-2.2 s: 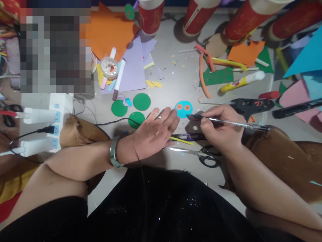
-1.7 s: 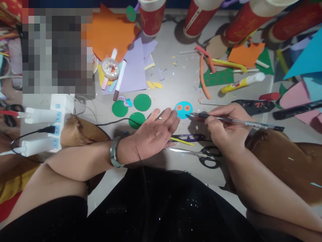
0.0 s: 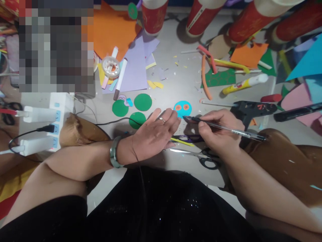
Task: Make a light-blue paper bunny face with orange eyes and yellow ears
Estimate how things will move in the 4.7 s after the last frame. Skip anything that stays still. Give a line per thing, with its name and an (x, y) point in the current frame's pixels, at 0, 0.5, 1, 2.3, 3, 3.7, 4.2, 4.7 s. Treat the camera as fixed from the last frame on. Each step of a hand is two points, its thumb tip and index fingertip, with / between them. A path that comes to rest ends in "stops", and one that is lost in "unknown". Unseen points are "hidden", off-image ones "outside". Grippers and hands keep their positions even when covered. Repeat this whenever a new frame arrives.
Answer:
black and clear gel pen: (223, 128) (243, 133) (239, 132) (209, 128) (199, 126) (175, 123) stops
white marker with brown end: (121, 77) (121, 77) (121, 77) (121, 77) (121, 77) (121, 77) (121, 77) (121, 70)
left hand: (174, 141)/(179, 118) (177, 141)/(177, 123) (176, 142)/(174, 125) (175, 142)/(176, 124) (175, 141)/(173, 125) (177, 127)/(178, 123) (191, 197)/(190, 185) (190, 203)/(180, 178)
right hand: (198, 122)/(201, 121) (207, 124)/(212, 122) (206, 123)/(209, 122) (191, 122)/(189, 120) (200, 118)/(187, 114) (183, 157)/(183, 157) (170, 126)/(173, 131) (123, 82)/(124, 84)

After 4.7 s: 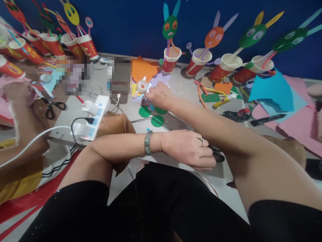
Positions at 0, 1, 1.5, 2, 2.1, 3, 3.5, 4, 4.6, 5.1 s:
black and clear gel pen: (191, 118) (191, 118) (191, 118) (191, 118) (191, 118) (191, 118) (191, 118) (192, 125) (180, 109) (180, 114)
white marker with brown end: (148, 88) (222, 143) (258, 142) (258, 146) (258, 146) (286, 154) (275, 156) (226, 126) (202, 111) (219, 117)
left hand: (214, 168)/(200, 158) (228, 141)/(200, 148) (229, 145)/(207, 149) (227, 140)/(207, 144) (224, 150)/(207, 147) (233, 153)/(212, 154) (232, 157)/(211, 157) (185, 118)/(185, 120) (184, 121)/(180, 124) (186, 141)/(188, 122)
right hand: (150, 95)/(148, 97) (222, 145)/(215, 143) (236, 144)/(224, 139) unknown

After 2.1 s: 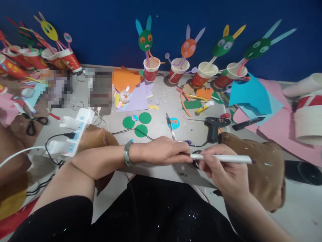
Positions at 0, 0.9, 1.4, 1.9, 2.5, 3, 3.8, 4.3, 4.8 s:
black and clear gel pen: (171, 127) (171, 127) (171, 127) (172, 133) (161, 118) (163, 122) stops
white marker with brown end: (222, 159) (240, 170) (230, 172) (197, 137) (181, 119) (195, 125) (189, 130) stops
left hand: (196, 162)/(184, 157) (201, 166)/(186, 166) (200, 171)/(184, 170) (165, 127)/(166, 128) (164, 130)/(161, 133) (169, 149)/(170, 130) stops
right hand: (207, 152)/(205, 156) (225, 158)/(224, 166) (217, 162)/(213, 166) unknown

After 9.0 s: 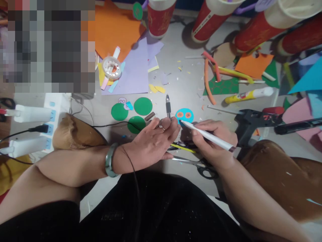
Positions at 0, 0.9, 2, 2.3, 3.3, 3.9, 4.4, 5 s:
white marker with brown end: (207, 136) (217, 138) (216, 137) (216, 137) (213, 137) (213, 138) (216, 141) (224, 142)
right hand: (191, 130)/(194, 128) (196, 129)/(201, 129) (196, 130)/(201, 131) (197, 129)/(201, 130) (196, 130)/(201, 130) (196, 130)/(201, 130) (197, 131)/(203, 133) (207, 129)/(208, 131)

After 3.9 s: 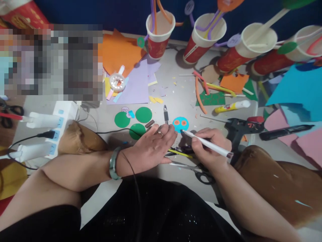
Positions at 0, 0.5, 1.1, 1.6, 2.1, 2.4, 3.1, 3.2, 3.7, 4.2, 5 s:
white marker with brown end: (206, 143) (209, 146) (216, 147) (210, 144) (206, 143) (205, 143) stops
right hand: (191, 136)/(196, 137) (192, 137)/(197, 138) (201, 135)/(202, 137) (192, 135)/(195, 135) (189, 137)/(191, 135) stops

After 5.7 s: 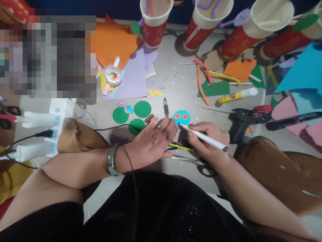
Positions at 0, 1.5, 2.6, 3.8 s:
white marker with brown end: (203, 136) (209, 136) stops

